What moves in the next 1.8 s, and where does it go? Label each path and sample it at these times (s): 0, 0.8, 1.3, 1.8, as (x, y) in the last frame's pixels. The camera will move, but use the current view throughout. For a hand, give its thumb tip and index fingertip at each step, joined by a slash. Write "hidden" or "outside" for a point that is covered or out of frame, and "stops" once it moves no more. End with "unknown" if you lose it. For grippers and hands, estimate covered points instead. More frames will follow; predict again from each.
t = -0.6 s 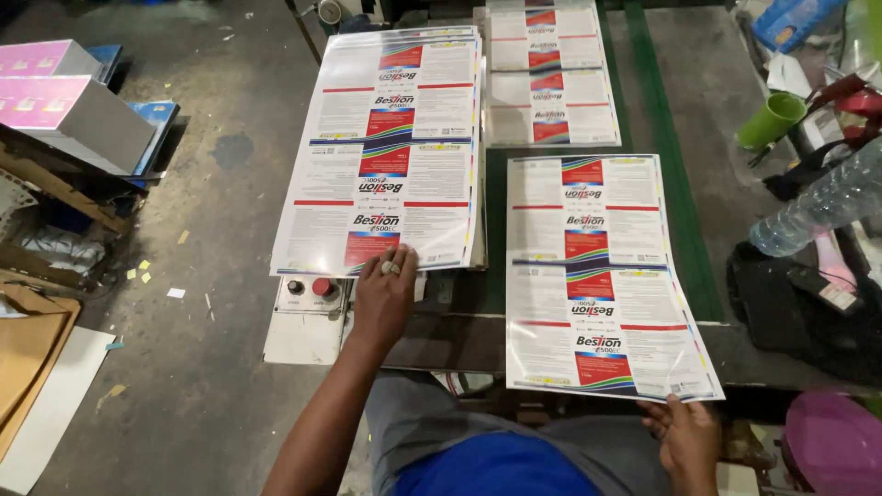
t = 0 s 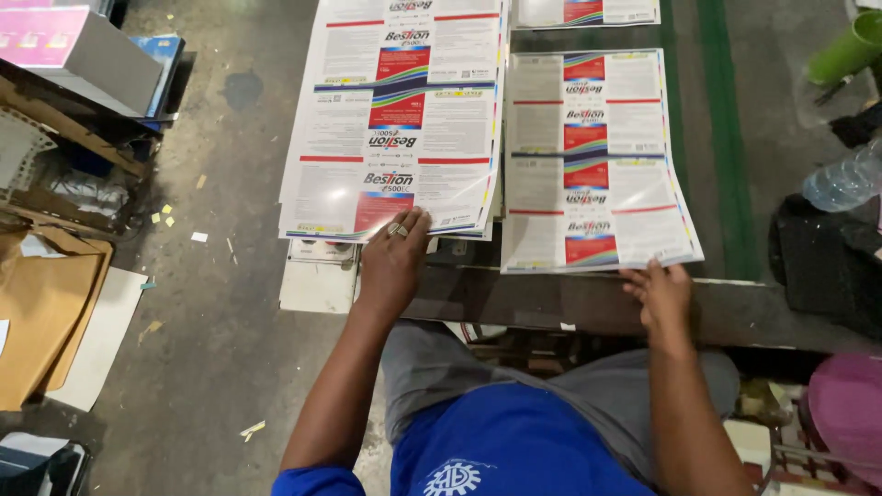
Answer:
printed Bestion label sheet: (590, 157) (491, 18) stops
printed Bestion label sheet: (398, 90) (447, 132) (592, 187) (599, 188)
printed Bestion label sheet: hidden (316, 92) (371, 92) (403, 98)
left hand: (424, 236)/(423, 213) (531, 298)/(529, 255) (423, 243)/(405, 198) (418, 235)/(426, 208)
right hand: (652, 260)/(648, 250) (560, 269)/(543, 265) (668, 332)/(668, 325) (664, 304)/(663, 296)

